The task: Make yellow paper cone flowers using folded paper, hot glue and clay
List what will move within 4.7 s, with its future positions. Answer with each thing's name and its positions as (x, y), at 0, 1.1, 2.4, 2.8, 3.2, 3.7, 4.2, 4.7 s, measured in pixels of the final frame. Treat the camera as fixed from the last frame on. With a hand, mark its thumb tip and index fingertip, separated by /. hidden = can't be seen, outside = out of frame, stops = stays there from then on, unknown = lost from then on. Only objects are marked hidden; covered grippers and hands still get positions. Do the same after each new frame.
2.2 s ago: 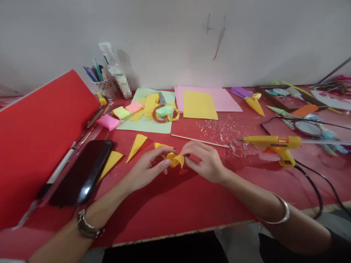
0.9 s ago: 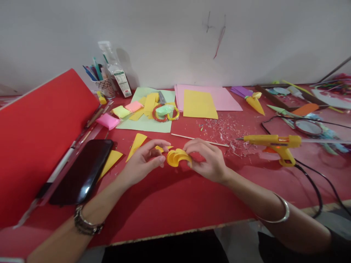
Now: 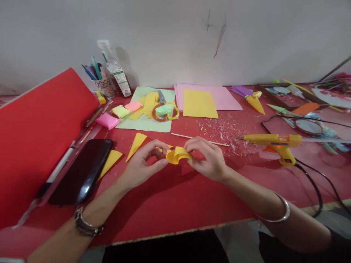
curled yellow folded paper cone: (177, 155) (180, 150) (178, 157) (178, 156) (176, 151) (183, 143) (186, 140) (186, 140)
yellow folded paper cone: (167, 147) (167, 147) (167, 147) (167, 147) (167, 147) (167, 147) (161, 149) (177, 166)
left hand: (168, 159)/(168, 152) (157, 147)/(155, 162) (167, 156)/(169, 155) (165, 154)/(167, 155) (160, 150)/(160, 152) (154, 145)/(157, 139) (154, 144)/(155, 146) (163, 167)/(171, 174)
right hand: (185, 155)/(188, 157) (190, 151)/(189, 154) (189, 155)/(187, 157) (188, 155)/(186, 157) (190, 151)/(189, 155) (193, 143)/(192, 147) (203, 143)/(193, 142) (185, 152)/(179, 145)

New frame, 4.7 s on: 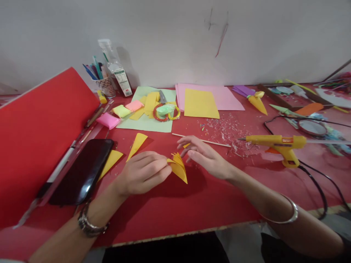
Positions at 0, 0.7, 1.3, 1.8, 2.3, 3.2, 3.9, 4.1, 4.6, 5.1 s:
yellow folded paper cone: (178, 167) (177, 171) (178, 171) (178, 170) (175, 167) (177, 166) (177, 168) (178, 167) (184, 157) (190, 154)
left hand: (164, 168)/(172, 175) (165, 166)/(169, 172) (167, 167)/(170, 171) (165, 167)/(169, 171) (162, 163)/(166, 165) (164, 164)/(166, 168) (165, 164)/(167, 168) (164, 163)/(167, 168) (166, 166)/(170, 170) (169, 164)/(169, 166)
right hand: (186, 153)/(180, 146) (180, 159)/(178, 158) (181, 159)/(180, 158) (182, 158)/(180, 157) (183, 159)/(181, 157) (179, 157)/(180, 157) (179, 158)/(177, 157) (180, 158)/(178, 157) (190, 146)/(189, 146) (194, 144)/(192, 143)

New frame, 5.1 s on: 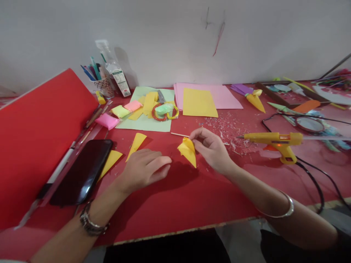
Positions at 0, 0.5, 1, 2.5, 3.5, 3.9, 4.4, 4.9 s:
curled yellow folded paper cone: (186, 140) (186, 140) (186, 140) (186, 140) (186, 147) (186, 148) (186, 147) (176, 144)
yellow folded paper cone: (188, 152) (180, 163) (182, 148) (159, 153) (158, 154) (161, 157) (163, 158) (166, 152)
left hand: (168, 163)/(168, 165) (172, 164)/(172, 159) (158, 147)/(157, 139) (166, 155)/(165, 148) (164, 157)/(164, 140) (156, 160)/(162, 149) (159, 155)/(156, 160) (159, 152)/(160, 158)
right hand: (192, 143)/(191, 141) (184, 154)/(180, 153) (187, 145)/(187, 144) (187, 147)/(186, 143) (193, 141)/(185, 139) (192, 145)/(186, 145) (192, 141)/(188, 141) (231, 158)/(233, 164)

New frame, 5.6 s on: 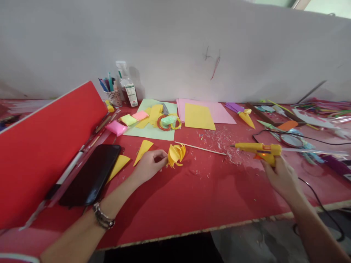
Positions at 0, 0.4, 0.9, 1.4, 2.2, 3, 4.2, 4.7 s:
yellow folded paper cone: (173, 156) (172, 152) (169, 151) (171, 152) (171, 152) (169, 150) (164, 146) (163, 144)
yellow hot glue gun: (263, 150) (239, 130) (213, 136) (210, 138) (208, 138) stops
left hand: (168, 158)/(166, 165) (168, 155)/(165, 163) (166, 154)/(164, 161) (168, 154)/(165, 161) (167, 155)/(165, 162) (165, 153)/(163, 159) (160, 149)/(159, 156) (159, 149)/(158, 155)
right hand: (260, 159)/(267, 164) (219, 142)/(231, 141) (201, 140)/(207, 143) (202, 143)/(205, 145) (203, 143)/(205, 144) (205, 144)/(205, 144) stops

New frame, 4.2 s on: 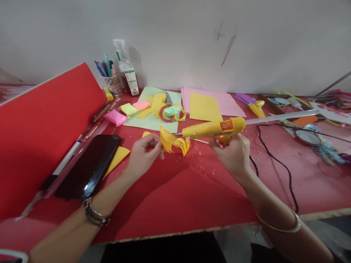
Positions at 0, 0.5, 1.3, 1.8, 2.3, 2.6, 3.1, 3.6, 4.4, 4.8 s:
curled yellow folded paper cone: (184, 145) (184, 145) (184, 145) (184, 145) (184, 145) (184, 145) (184, 145) (184, 145) (187, 150) (186, 152)
yellow folded paper cone: (167, 140) (166, 137) (168, 139) (166, 138) (166, 142) (168, 141) (167, 143) (167, 146) (170, 153) (173, 155)
yellow hot glue gun: (218, 131) (217, 131) (218, 131) (217, 131) (219, 124) (259, 119) (269, 132) stops
left hand: (163, 143)/(161, 150) (161, 142)/(160, 149) (163, 142)/(161, 151) (160, 142)/(159, 149) (161, 143)/(160, 150) (163, 143)/(161, 150) (164, 143)/(161, 149) (162, 145)/(160, 150) (165, 149)/(162, 155) (167, 153)/(165, 158)
right hand: (214, 138)/(214, 139) (214, 139)/(214, 138) (214, 139)/(214, 141) (214, 139)/(214, 139) (215, 133)/(220, 128) (256, 129)/(259, 125) (268, 144)/(270, 145) (207, 149)/(194, 146) (195, 148)/(192, 151) (193, 155)/(192, 158)

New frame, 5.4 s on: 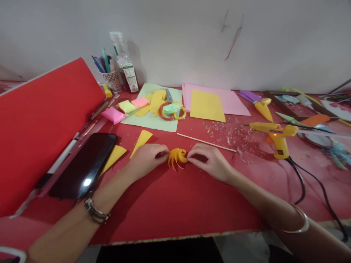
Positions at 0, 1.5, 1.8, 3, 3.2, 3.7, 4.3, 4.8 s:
curled yellow folded paper cone: (183, 156) (185, 158) (185, 158) (185, 160) (185, 160) (187, 155) (187, 159) (188, 162)
yellow folded paper cone: (174, 157) (179, 158) (179, 159) (179, 160) (180, 159) (181, 156) (181, 158) (182, 159)
left hand: (167, 155)/(165, 160) (175, 155)/(174, 156) (174, 157)/(173, 158) (176, 159)/(173, 161) (175, 159)/(174, 159) (177, 156)/(176, 157) (178, 160)/(173, 164) (178, 161)/(175, 167)

